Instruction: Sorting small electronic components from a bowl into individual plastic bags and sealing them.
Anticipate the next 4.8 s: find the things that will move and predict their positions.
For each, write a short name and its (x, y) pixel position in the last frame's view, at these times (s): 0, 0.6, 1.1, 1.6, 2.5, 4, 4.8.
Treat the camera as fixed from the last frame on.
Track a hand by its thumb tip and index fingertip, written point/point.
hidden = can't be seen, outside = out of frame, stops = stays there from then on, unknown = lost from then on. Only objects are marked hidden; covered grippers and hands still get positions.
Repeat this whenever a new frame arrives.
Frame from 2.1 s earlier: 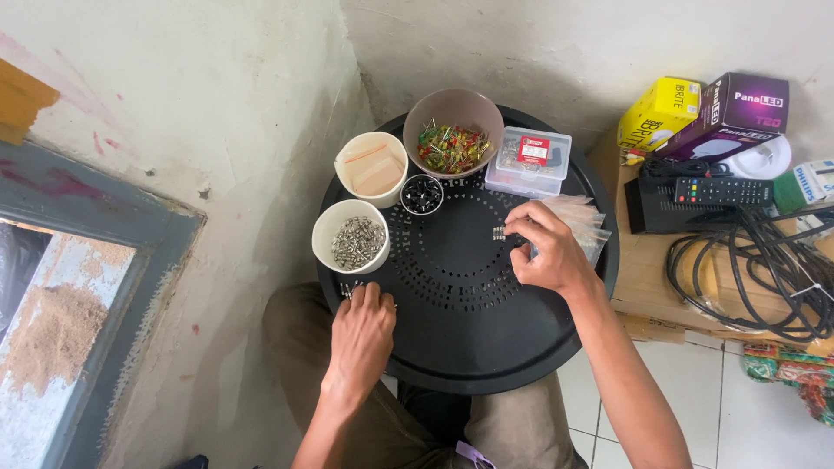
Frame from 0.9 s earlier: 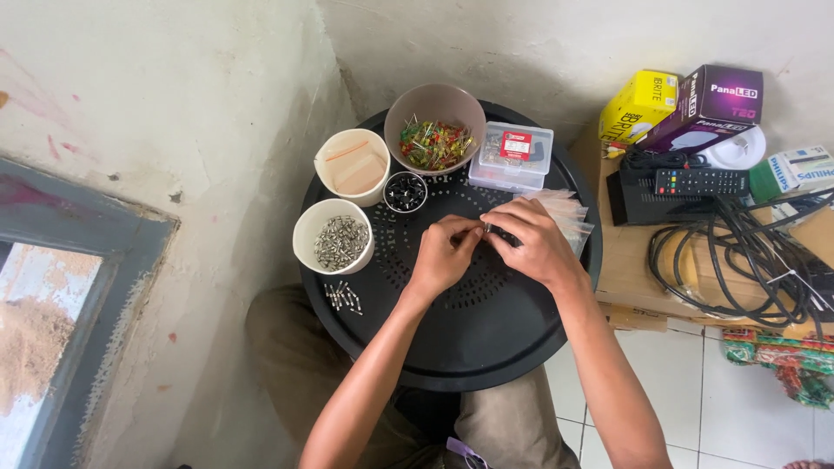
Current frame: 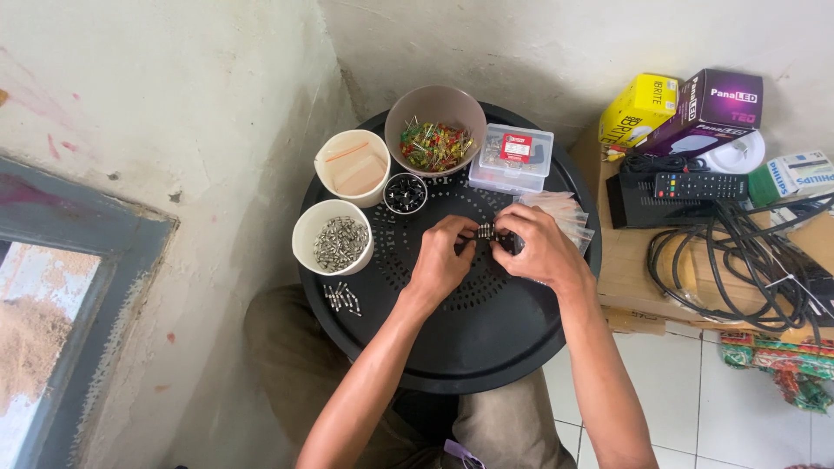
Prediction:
left hand: (472, 243)/(476, 227) (471, 241)/(475, 226) (471, 243)/(475, 227) (471, 242)/(475, 226) (371, 321)/(366, 299) (454, 244)/(450, 249) (466, 231)/(473, 220)
right hand: (491, 241)/(497, 237) (500, 243)/(489, 231) (500, 243)/(485, 221) (497, 242)/(484, 221) (498, 243)/(490, 219) stops

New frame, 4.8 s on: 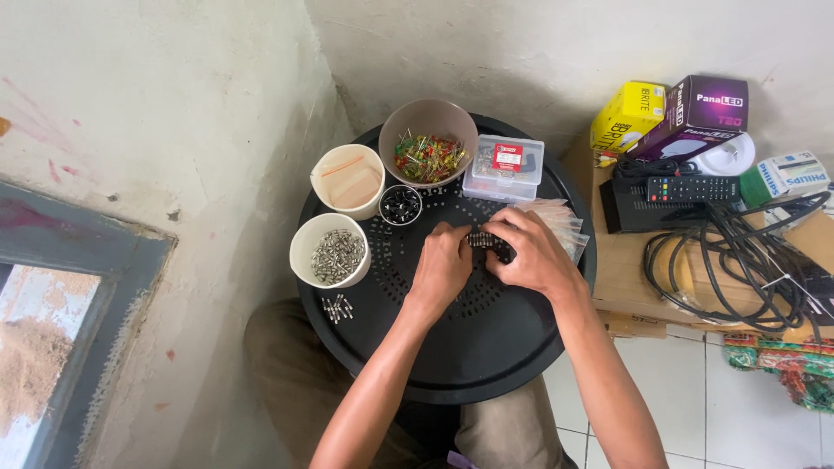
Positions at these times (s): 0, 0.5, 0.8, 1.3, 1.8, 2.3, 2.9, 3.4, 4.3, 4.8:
left hand: (461, 239)/(468, 228) (461, 240)/(471, 232) (460, 237)/(470, 228) (449, 248)/(459, 235) (361, 320)/(350, 302) (366, 315)/(360, 302) (417, 279)/(420, 276) (452, 246)/(447, 253) (457, 251)/(462, 235) (460, 251)/(464, 229)

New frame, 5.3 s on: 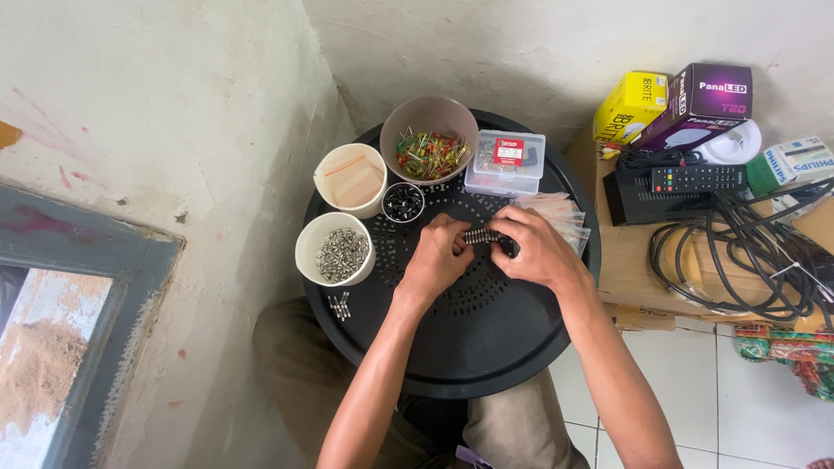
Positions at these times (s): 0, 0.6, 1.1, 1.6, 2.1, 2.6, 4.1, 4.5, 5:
left hand: (468, 251)/(469, 227) (469, 251)/(468, 227) (465, 255)/(467, 228) (451, 260)/(459, 247) (445, 253)/(443, 227) (461, 248)/(462, 228) stops
right hand: (494, 247)/(488, 231) (492, 246)/(484, 230) (491, 248)/(482, 229) (524, 237)/(498, 228) (519, 226)/(499, 224) (498, 240)/(491, 228) (481, 248)/(471, 232) (484, 248)/(474, 235) (516, 233)/(493, 233)

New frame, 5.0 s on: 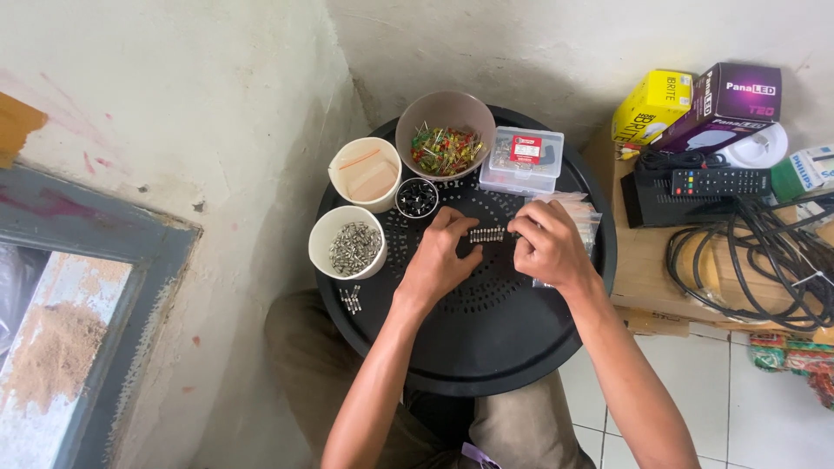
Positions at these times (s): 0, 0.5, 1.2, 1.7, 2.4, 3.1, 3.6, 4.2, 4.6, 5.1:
small clear zip bag: hidden hidden (381, 139) (467, 295) (472, 296) (488, 306) (464, 306) (469, 269) (466, 289) (471, 290)
left hand: (475, 249)/(475, 224) (360, 181)/(359, 155) (353, 153)/(354, 144) (459, 269)/(459, 259) (462, 274)/(463, 259) (466, 294)/(463, 291) (459, 280)/(465, 260) (459, 271)/(460, 270) (466, 268)/(469, 265) (469, 266)/(473, 271)
right hand: (535, 231)/(511, 231) (539, 229)/(522, 233) (534, 228)/(521, 233) (490, 251)/(481, 246) (479, 265)/(474, 267) (476, 273)/(478, 278) (473, 293)/(473, 277) (487, 261)/(498, 260) (480, 276)/(484, 264) (477, 277)/(481, 251)

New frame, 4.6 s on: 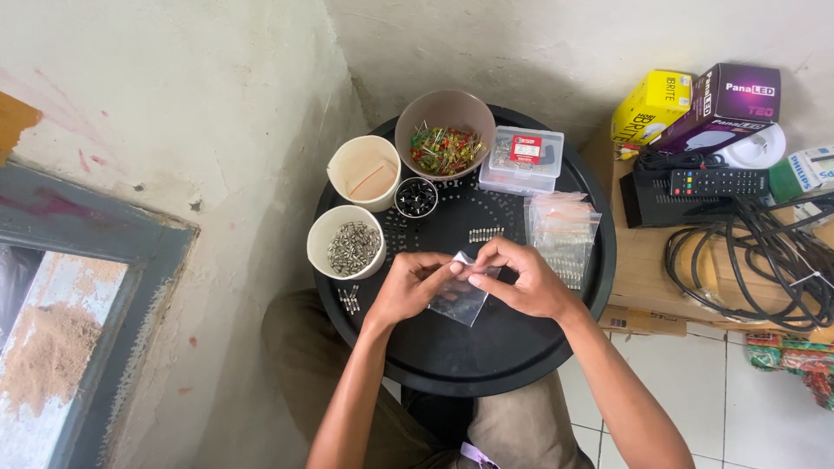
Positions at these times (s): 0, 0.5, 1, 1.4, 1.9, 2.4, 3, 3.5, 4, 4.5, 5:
small clear zip bag: (461, 292) (466, 293) (464, 298) (448, 282) (470, 266) (467, 264) (474, 286) (461, 285) (434, 265) stops
left hand: (461, 271)/(465, 268) (464, 269)/(468, 273) (463, 270)/(467, 278) (447, 251)/(456, 261) (460, 286)/(460, 280) (466, 301)/(469, 291) (471, 286)/(491, 280) (462, 272)/(485, 278) (435, 259)/(458, 248) stops
right hand: (475, 279)/(480, 266) (472, 280)/(476, 254) (474, 283)/(473, 264) (477, 275)/(471, 267) (486, 250)/(484, 243) (488, 246)/(485, 243) (479, 264)/(474, 246) (478, 280)/(475, 249) (514, 241)/(498, 221) (497, 239)/(498, 229) (502, 238)/(501, 227)

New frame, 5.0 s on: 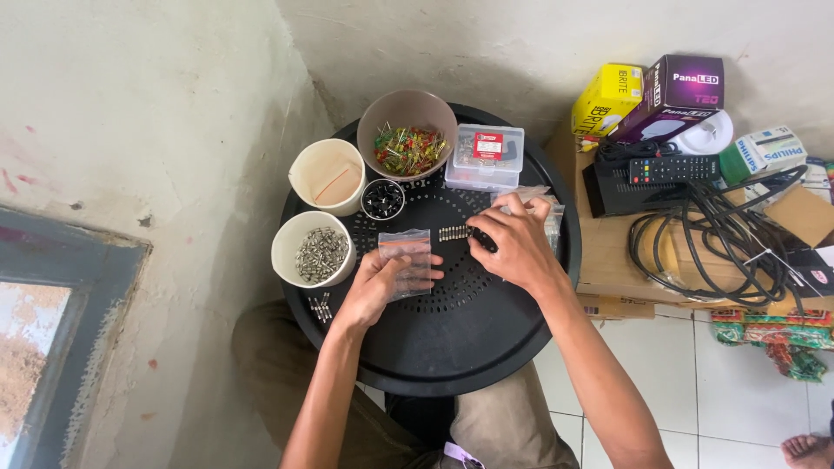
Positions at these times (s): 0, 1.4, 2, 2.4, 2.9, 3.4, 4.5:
right hand: (471, 235)/(470, 224) (420, 237)/(418, 235) (421, 234)/(420, 233) (423, 238)/(417, 238) (420, 247)/(410, 241) (423, 249)/(412, 241) (418, 239)/(409, 238)

